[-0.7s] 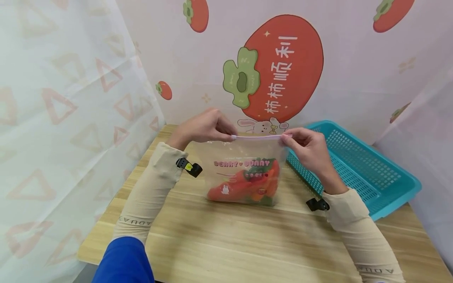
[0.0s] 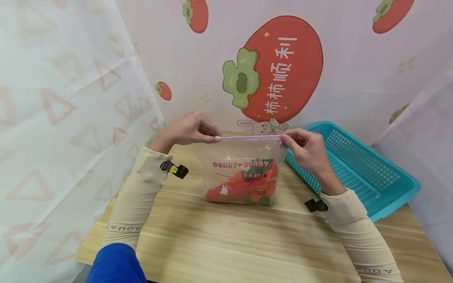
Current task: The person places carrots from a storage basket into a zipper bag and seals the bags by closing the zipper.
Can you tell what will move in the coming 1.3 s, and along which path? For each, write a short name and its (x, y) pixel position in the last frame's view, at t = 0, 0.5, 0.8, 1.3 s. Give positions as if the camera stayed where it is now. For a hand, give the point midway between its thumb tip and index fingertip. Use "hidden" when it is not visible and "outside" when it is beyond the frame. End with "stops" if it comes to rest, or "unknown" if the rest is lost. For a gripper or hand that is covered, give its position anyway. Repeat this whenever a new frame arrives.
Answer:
left hand: (219, 142) (201, 143) (194, 144) unknown

